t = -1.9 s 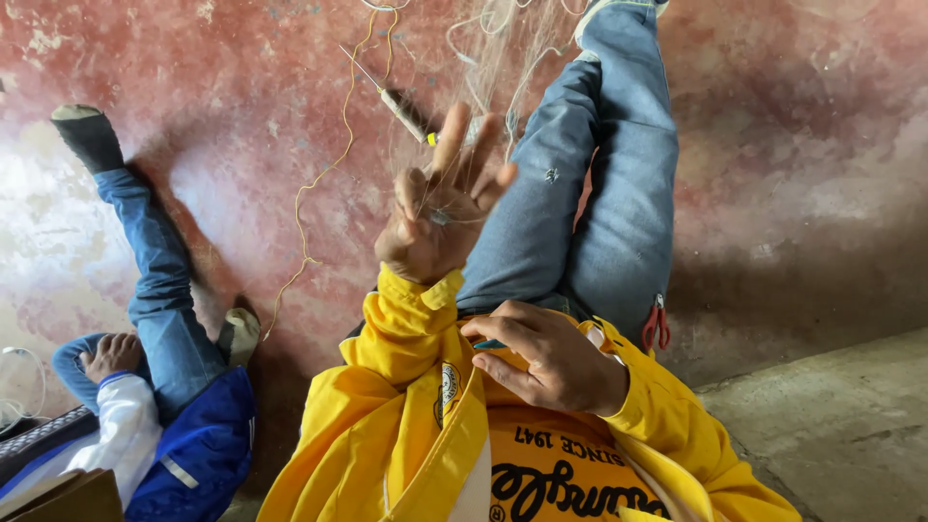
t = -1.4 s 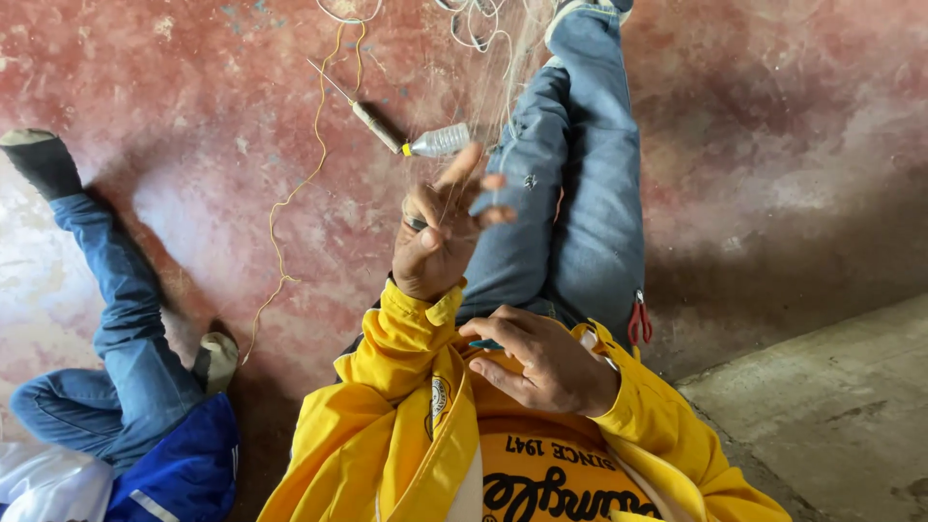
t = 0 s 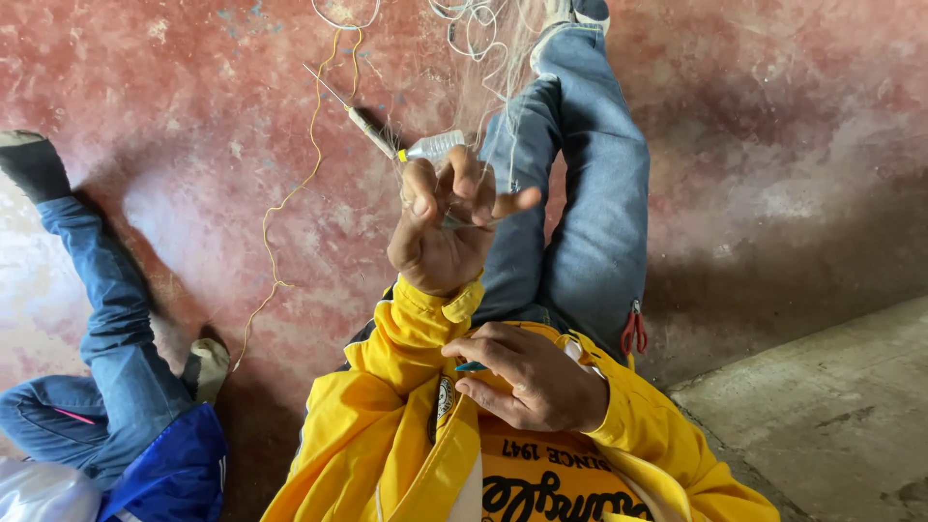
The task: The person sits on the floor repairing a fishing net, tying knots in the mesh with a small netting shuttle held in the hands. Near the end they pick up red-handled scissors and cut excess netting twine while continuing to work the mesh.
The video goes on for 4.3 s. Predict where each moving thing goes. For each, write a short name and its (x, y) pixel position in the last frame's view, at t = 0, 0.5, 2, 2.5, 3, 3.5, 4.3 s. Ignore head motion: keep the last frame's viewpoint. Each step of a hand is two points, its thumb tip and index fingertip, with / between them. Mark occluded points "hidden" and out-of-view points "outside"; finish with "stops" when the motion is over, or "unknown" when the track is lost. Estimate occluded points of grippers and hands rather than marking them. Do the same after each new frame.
fishing net with white edge cord: (490, 104) (511, 124) (539, 122) (521, 109) (523, 108) (528, 110) (566, 110)
blue netting shuttle: (473, 367) (599, 209) (620, 213) (636, 204) (772, 249) (588, 192) (555, 210)
left hand: (433, 203)/(432, 211) (442, 204)/(449, 222) (489, 207)/(470, 216) (492, 221)/(479, 225) (500, 218)/(483, 222) (523, 238)/(491, 236) (539, 249)/(512, 237)
right hand: (461, 387)/(446, 351) (570, 217)/(566, 178) (596, 219)/(584, 208) (622, 213)/(623, 169) (778, 258)/(764, 250) (602, 197)/(587, 176) (569, 215)/(550, 192)

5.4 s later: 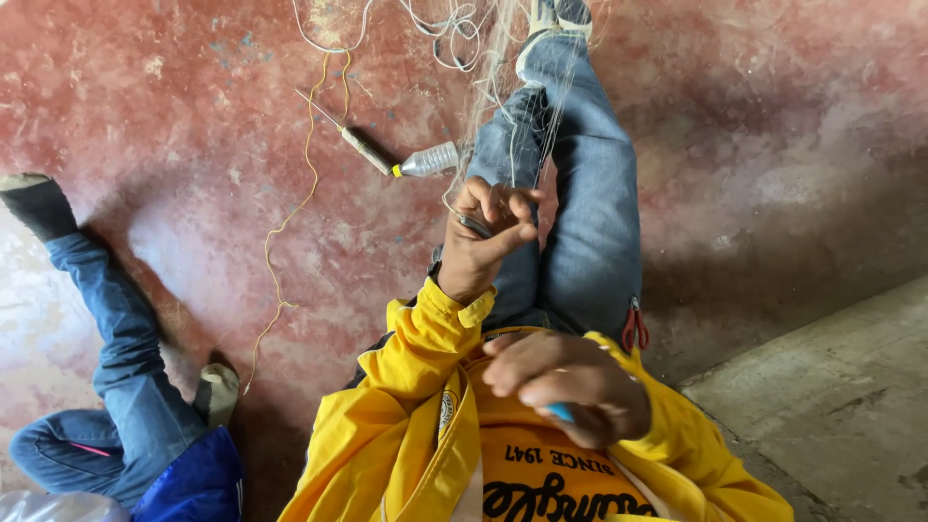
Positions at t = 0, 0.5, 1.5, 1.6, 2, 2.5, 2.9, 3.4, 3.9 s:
fishing net with white edge cord: (510, 119) (529, 119) (519, 122) (519, 122) (520, 122) (520, 122) (523, 123) (544, 129) (547, 126)
blue netting shuttle: (560, 413) (579, 262) (608, 351) (602, 352) (567, 353) (614, 365) (584, 254) (561, 228) (546, 221)
left hand: (533, 233)/(491, 219) (528, 226)/(496, 232) (508, 212)/(484, 215) (506, 212)/(482, 213) (501, 213)/(484, 215) (526, 226)/(495, 223) (517, 222)/(498, 227) (512, 216)/(519, 228) (510, 202)/(516, 218)
right hand: (551, 408)/(527, 403) (550, 230)/(547, 208) (611, 356)/(586, 354) (604, 356)/(580, 354) (573, 355)/(549, 357) (615, 374)/(591, 377) (582, 265)/(570, 249) (573, 225)/(570, 223) (537, 226)/(528, 215)

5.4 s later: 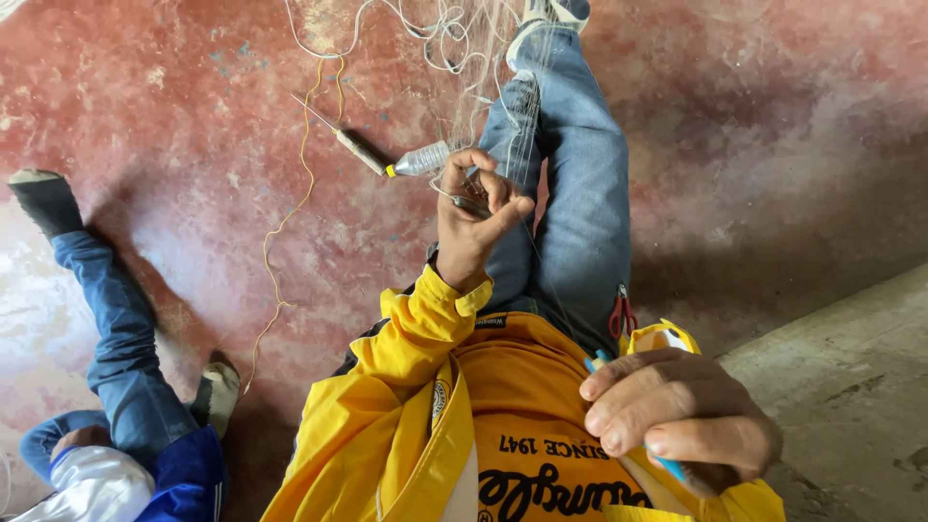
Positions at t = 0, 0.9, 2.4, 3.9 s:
blue netting shuttle: (645, 435) (523, 187) hidden (526, 350)
left hand: (530, 201)/(493, 172) (498, 179)/(489, 173) (504, 169)/(503, 163) (474, 159)/(475, 169)
right hand: (670, 461)/(656, 443) (537, 184)/(526, 178) (510, 192)/(510, 180) (531, 349)/(501, 360)

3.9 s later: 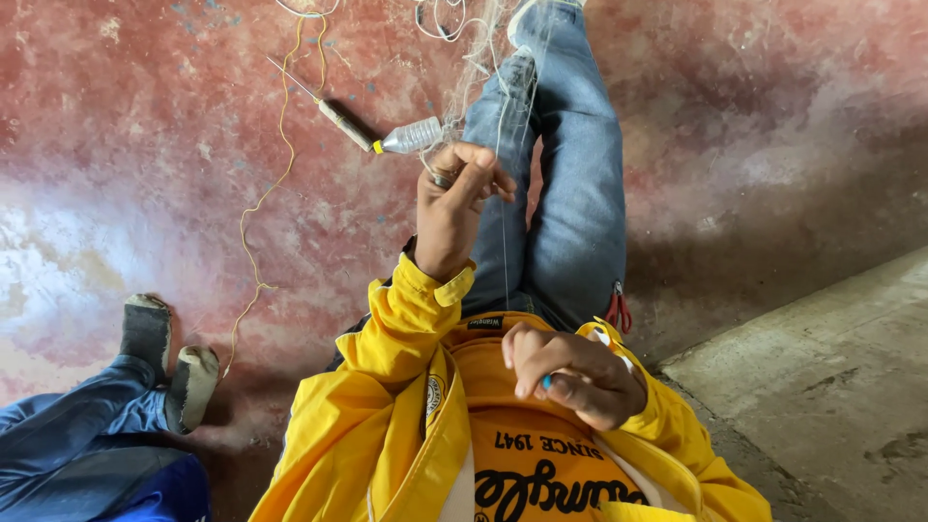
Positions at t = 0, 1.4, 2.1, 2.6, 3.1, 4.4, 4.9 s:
fishing net with white edge cord: (496, 94) (511, 112) (429, 119) (447, 128) (499, 134) (535, 134) (473, 113)
blue netting shuttle: (548, 383) (606, 449) stops
red-handled scissors: (618, 307) (618, 307) (618, 307) (618, 308) (643, 328) (564, 228) (567, 257)
left hand: (487, 158)/(488, 169) (461, 220)/(479, 212) (374, 227)/(390, 209) (407, 233)/(422, 219) (454, 232)/(470, 218) (535, 243)/(524, 240) (439, 192)/(464, 180)
right hand: (556, 384)/(520, 393) (679, 465)/(654, 414) (618, 299)/(624, 262) (612, 318)/(628, 274) (631, 352)/(632, 317) (576, 230)/(570, 202) (544, 277)/(562, 223)

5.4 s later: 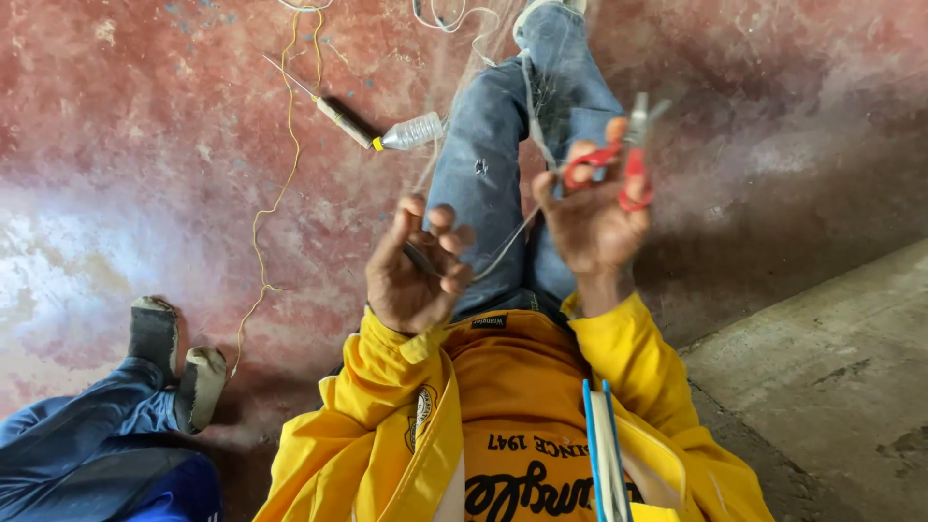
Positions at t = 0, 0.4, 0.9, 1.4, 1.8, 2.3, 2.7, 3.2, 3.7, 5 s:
fishing net with white edge cord: (515, 138) (547, 159) (554, 147) (557, 150) (511, 139) (535, 127) (523, 131) (535, 130) (521, 138) (524, 142)
red-handled scissors: (626, 149) (689, 274) (635, 325) (609, 317) (645, 221) (667, 115) (688, 132) (687, 160) (696, 161) (641, 164)
left hand: (401, 217)/(413, 205) (401, 186)/(410, 173) (422, 183)/(432, 170) (426, 218)/(466, 189) (440, 229)/(488, 196) (455, 234)/(505, 205) (448, 225)/(478, 181) (494, 223)/(519, 199) (514, 248)/(522, 240) (524, 262)/(533, 254)
right hand: (636, 182)/(621, 126) (689, 332)/(683, 248) (645, 389)/(630, 313) (598, 366)/(579, 303) (608, 271)/(608, 214) (658, 170)/(630, 106) (686, 185)/(664, 126) (690, 220)/(669, 147) (718, 221)/(681, 144) (648, 231)/(621, 152)

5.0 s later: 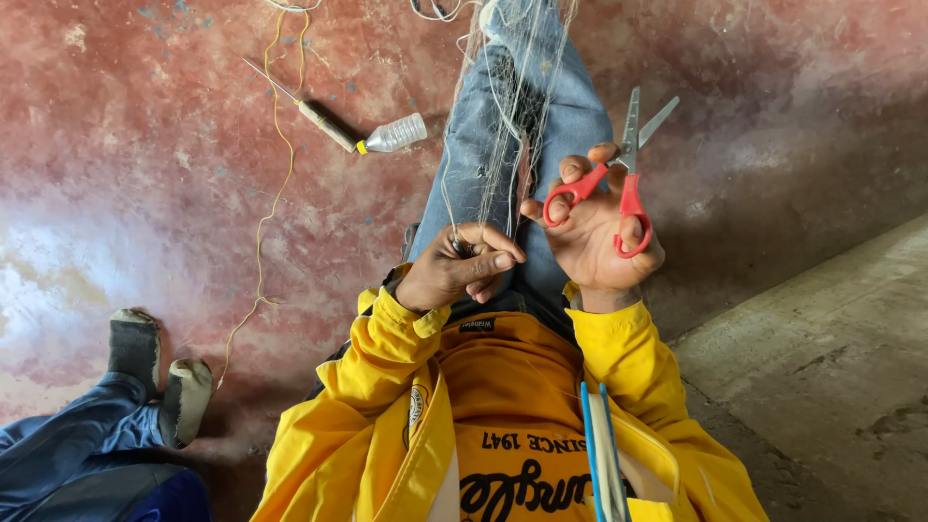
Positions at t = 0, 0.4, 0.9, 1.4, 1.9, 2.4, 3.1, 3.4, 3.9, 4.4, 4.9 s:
red-handled scissors: (622, 167) (644, 182) (608, 199) (528, 295) (538, 283) (536, 286) (538, 301) (554, 263) (538, 248) (537, 245) (587, 223)
left hand: (511, 264)/(519, 255) (487, 241)/(494, 244) (458, 241)/(465, 251) (467, 256)/(473, 263) (474, 257)/(477, 264) (474, 255)/(477, 260) (463, 248)/(466, 255) (455, 238)/(459, 250) (466, 237)/(470, 249) (465, 234)/(469, 243) (482, 228)/(484, 240)
right hand: (631, 231)/(603, 154) (655, 244)/(626, 169) (609, 262)/(591, 191) (531, 338)/(510, 294) (543, 329)/(521, 279) (542, 326)/(522, 284) (540, 343)/(517, 302) (541, 264)/(553, 234) (531, 248)/(543, 224) (535, 245)/(539, 222) (563, 273)/(565, 212)

